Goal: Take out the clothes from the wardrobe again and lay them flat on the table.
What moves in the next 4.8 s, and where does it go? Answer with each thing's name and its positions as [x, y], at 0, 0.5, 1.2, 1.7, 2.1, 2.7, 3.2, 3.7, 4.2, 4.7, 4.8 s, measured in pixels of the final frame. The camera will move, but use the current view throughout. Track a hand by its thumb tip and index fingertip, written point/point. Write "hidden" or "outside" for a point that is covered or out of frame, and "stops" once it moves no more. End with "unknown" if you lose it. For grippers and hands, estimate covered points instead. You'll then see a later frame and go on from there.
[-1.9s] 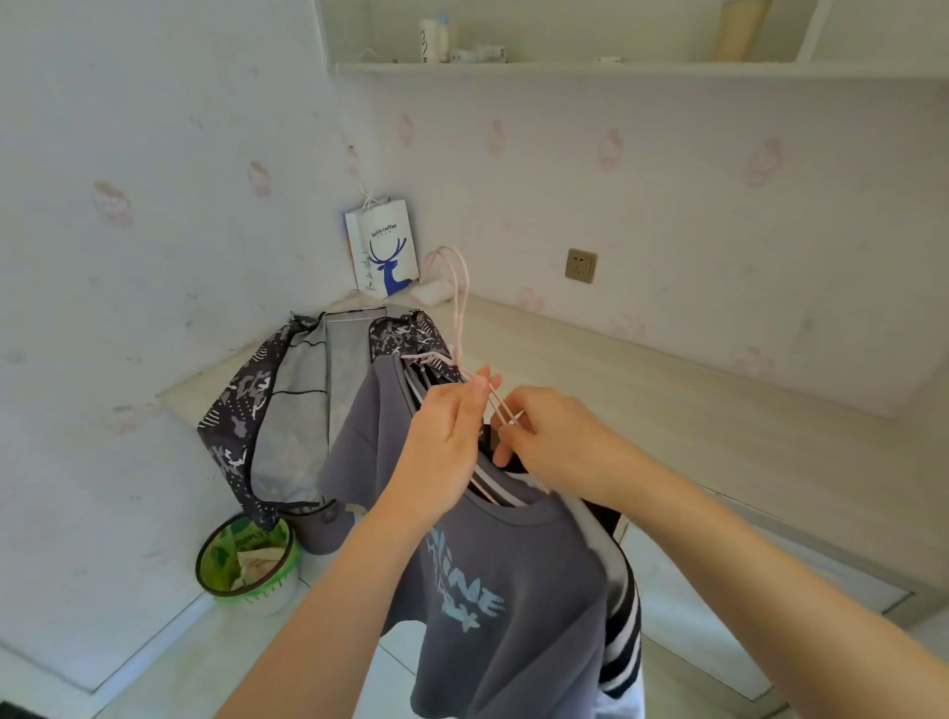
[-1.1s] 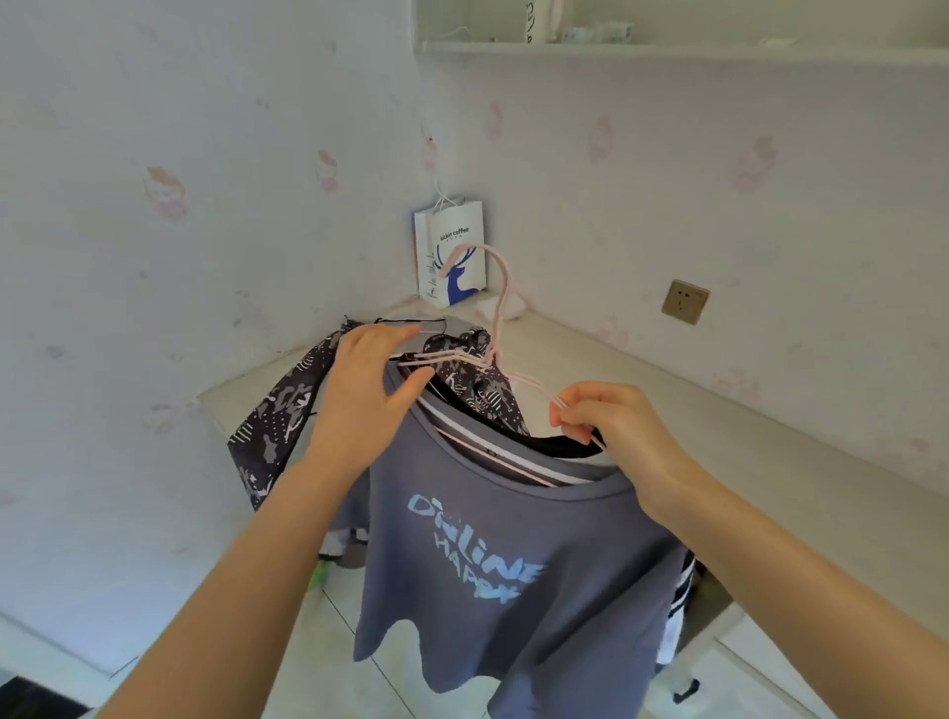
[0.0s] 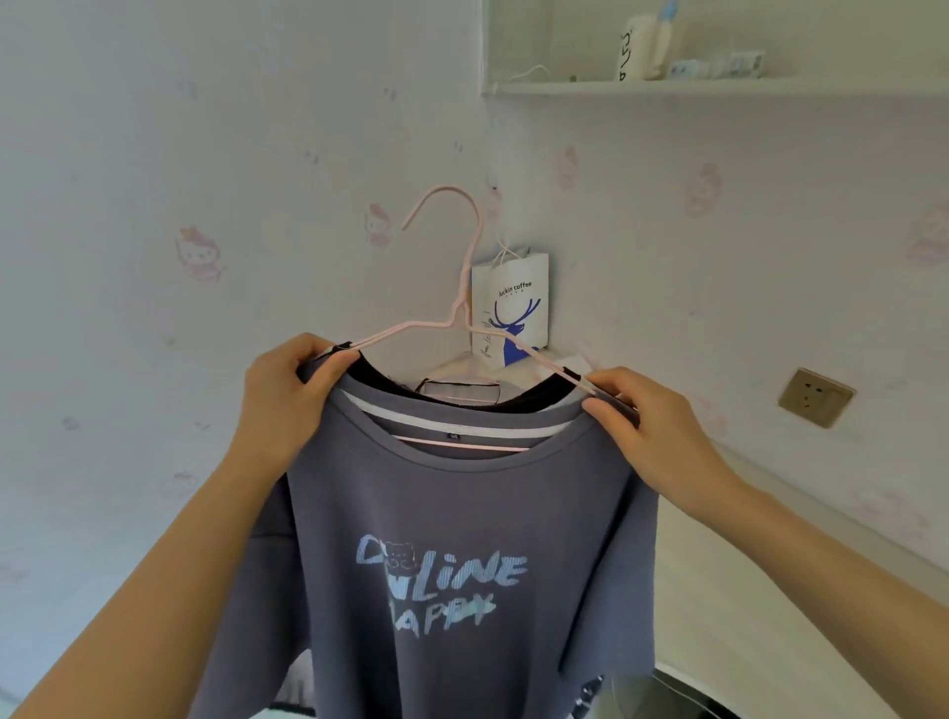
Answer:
gray printed T-shirt bunched with a striped shirt on pink hangers: [452, 586] [420, 481] [444, 461] [463, 447] [464, 460] [464, 471] [465, 478] [444, 504] stops
left hand: [349, 348]/[343, 371] [356, 317]/[352, 331] [389, 360]/[386, 365] [417, 355]/[412, 361] [422, 371]/[418, 373] [424, 381]/[419, 382] [445, 422]/[441, 407] [442, 503]/[440, 475] [423, 596]/[433, 558] [505, 717]/[532, 682] outside
right hand: [589, 399]/[575, 387] [524, 333]/[513, 335] [520, 354]/[515, 357] [520, 351]/[516, 356] [521, 374]/[516, 378] [520, 381]/[523, 387] [508, 409]/[514, 395] [491, 502]/[505, 477] [473, 630]/[501, 594] outside outside

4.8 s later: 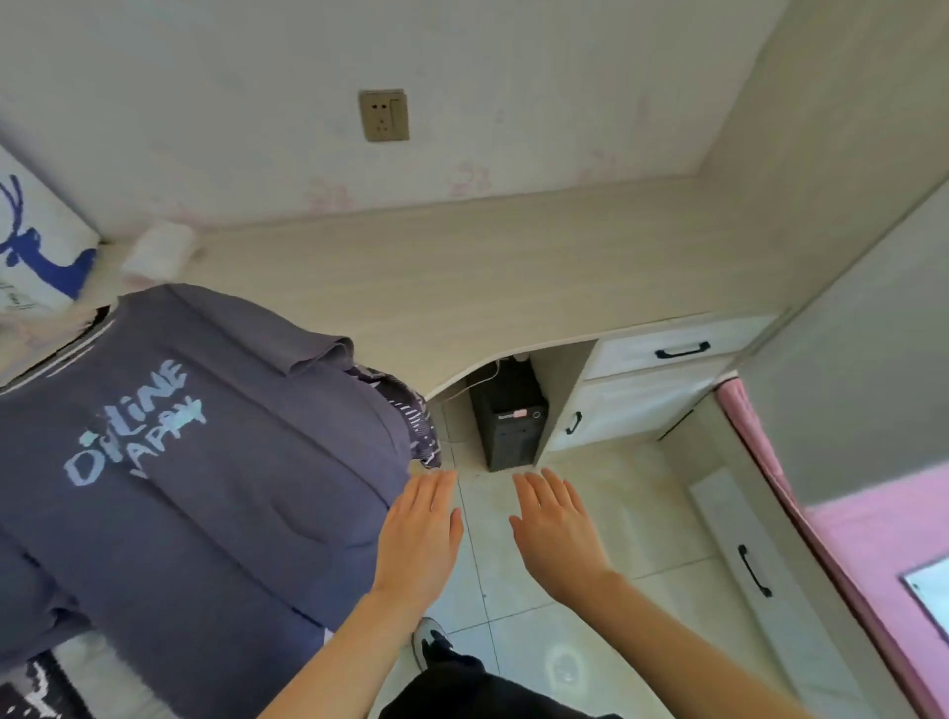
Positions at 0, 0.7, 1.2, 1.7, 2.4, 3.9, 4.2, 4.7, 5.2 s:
black top on a pink hanger: hidden hidden hidden hidden [839, 233] [839, 233] [839, 233] [839, 233] [821, 197]
left hand: [458, 517]/[452, 478] outside/[835, 685] outside outside outside outside outside outside outside
right hand: [514, 533]/[524, 486] outside outside outside outside outside outside outside outside

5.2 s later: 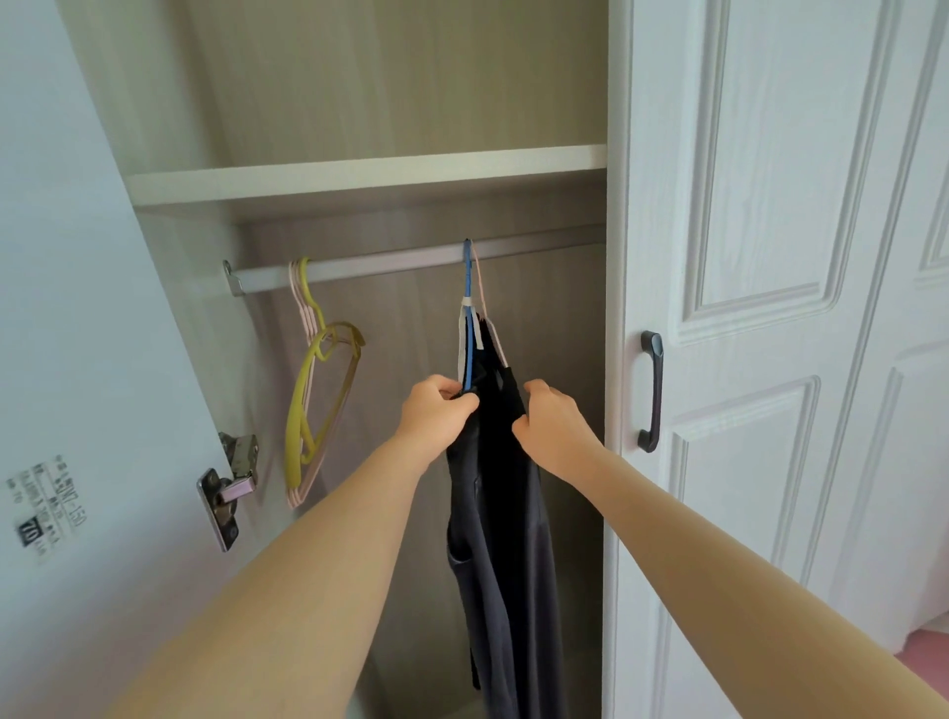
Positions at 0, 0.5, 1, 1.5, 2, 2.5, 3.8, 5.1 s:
black drawstring shorts on a blue hanger: [477, 549] [487, 533] [485, 526] [468, 525] [485, 626] outside hidden hidden
black top on a pink hanger: [526, 541] [536, 538] [548, 529] [534, 521] [558, 593] [598, 650] outside outside
left hand: [473, 396]/[462, 381] [485, 377]/[476, 366] [471, 343]/[478, 341] [456, 323]/[470, 326] [467, 428]/[483, 428] [489, 509]/[513, 496] unknown
right hand: [519, 415]/[525, 385] [517, 400]/[515, 384] [515, 375]/[505, 368] [519, 358]/[513, 347] [546, 487]/[534, 472] outside/[662, 636] unknown

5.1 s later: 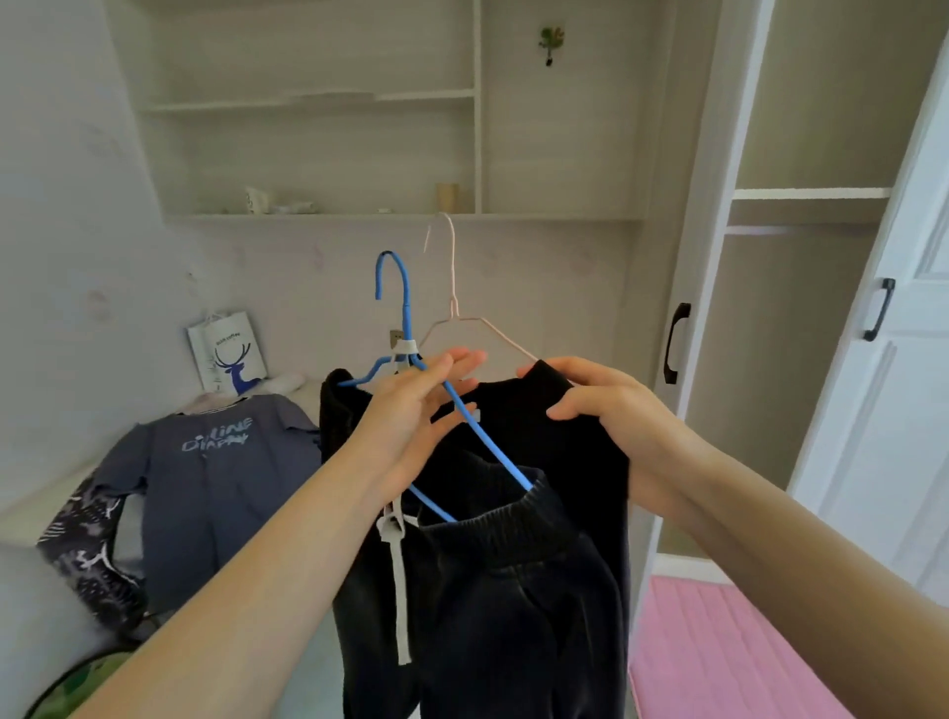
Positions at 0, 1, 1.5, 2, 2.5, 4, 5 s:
black drawstring shorts on a blue hanger: [482, 600] [415, 560] [382, 565] [313, 542] [289, 514] [218, 409] [221, 473]
black top on a pink hanger: [534, 445] [432, 433] [363, 446] [287, 414] [281, 392] hidden hidden
left hand: [452, 358]/[473, 351] [399, 359]/[419, 352] [341, 373]/[357, 372] [225, 386]/[231, 375] [177, 393]/[169, 394] [127, 284]/[121, 291] [140, 369]/[139, 374]
right hand: [549, 417]/[514, 378] [468, 410]/[446, 397] [367, 409]/[370, 412] [306, 390]/[310, 393] [272, 370]/[280, 372] [249, 279]/[244, 281] [231, 349]/[229, 350]

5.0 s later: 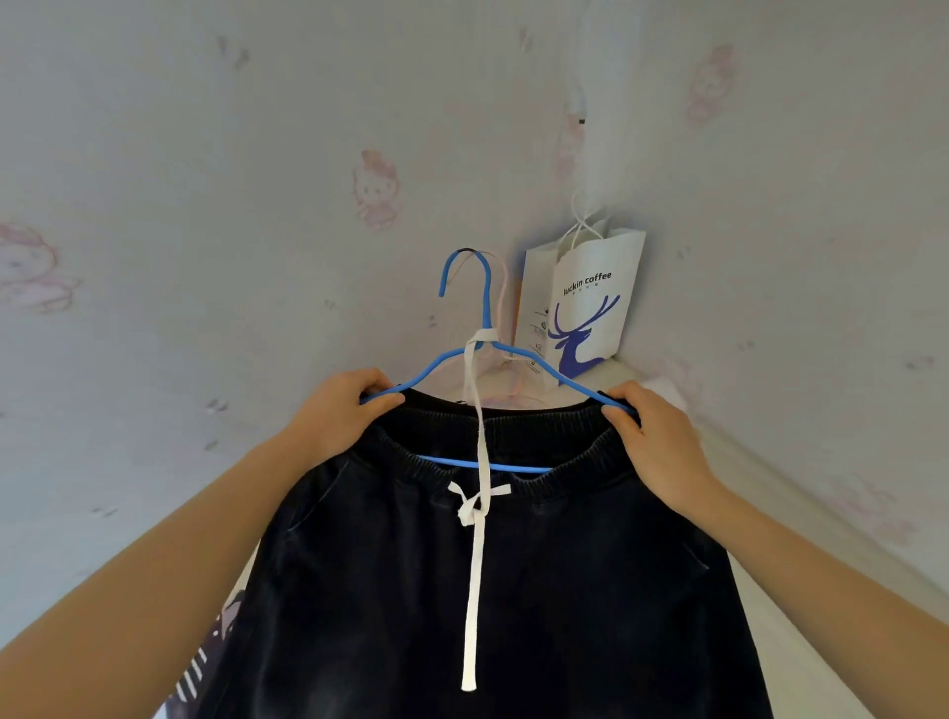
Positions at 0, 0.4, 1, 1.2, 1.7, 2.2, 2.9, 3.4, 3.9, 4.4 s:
black drawstring shorts on a blue hanger: [482, 578] [478, 601] [484, 619] [485, 605] [495, 561] [491, 576] [496, 591] [469, 624] stops
left hand: [399, 393]/[397, 398] [410, 422]/[414, 423] [411, 439]/[405, 452] [414, 421]/[407, 430] [430, 368]/[409, 368] [471, 423]/[461, 393] [473, 428]/[462, 403] [494, 522]/[486, 490] outside/[472, 689] outside
right hand: [608, 404]/[600, 400] [582, 423]/[579, 423] [581, 441]/[578, 431] [586, 426]/[583, 418] [597, 375]/[595, 370] [583, 411]/[586, 407] [588, 425]/[595, 409] [588, 527]/[598, 489] outside/[580, 682] outside

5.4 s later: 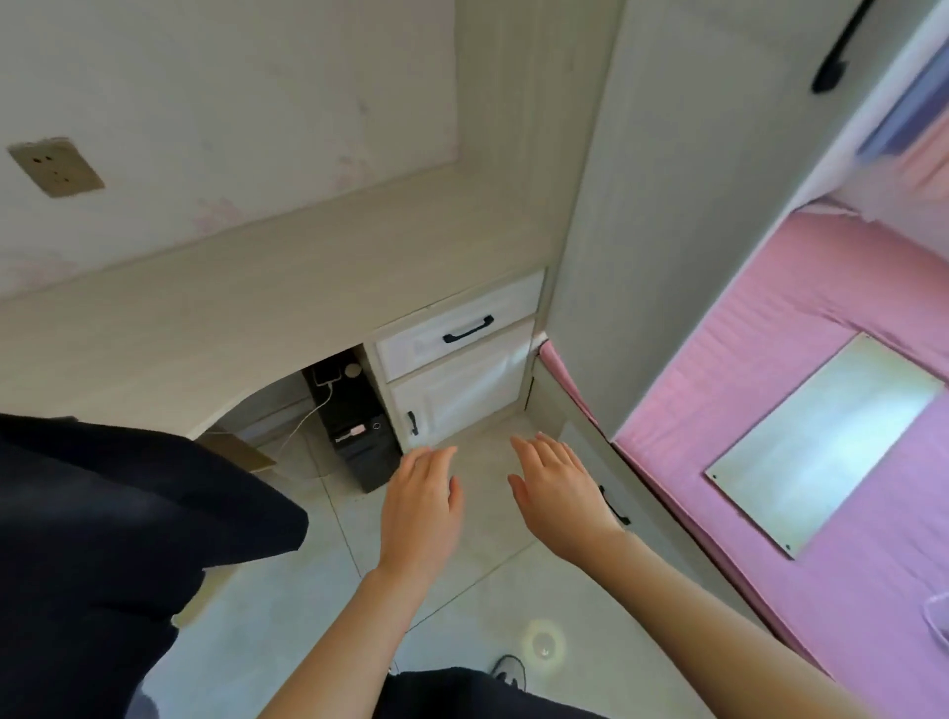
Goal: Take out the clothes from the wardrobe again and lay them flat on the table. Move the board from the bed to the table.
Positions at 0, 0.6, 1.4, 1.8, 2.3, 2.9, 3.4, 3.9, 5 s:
long wooden board: [824, 442] [824, 442] [824, 442] [824, 442] [824, 442] [823, 441] [819, 444] [790, 481] [739, 506]
left hand: [456, 481]/[454, 451] [668, 451]/[670, 430] [852, 439]/[874, 418] [896, 492]/[908, 471] [845, 450]/[836, 431] [762, 450]/[749, 429] [756, 455]/[743, 432] [714, 493]/[698, 467] [708, 477]/[688, 460]
right hand: [510, 473]/[516, 430] [739, 489]/[755, 464] [916, 519]/[947, 498] outside outside [852, 495]/[854, 493] [827, 486]/[834, 496] [806, 541]/[807, 544] [790, 519]/[784, 532]

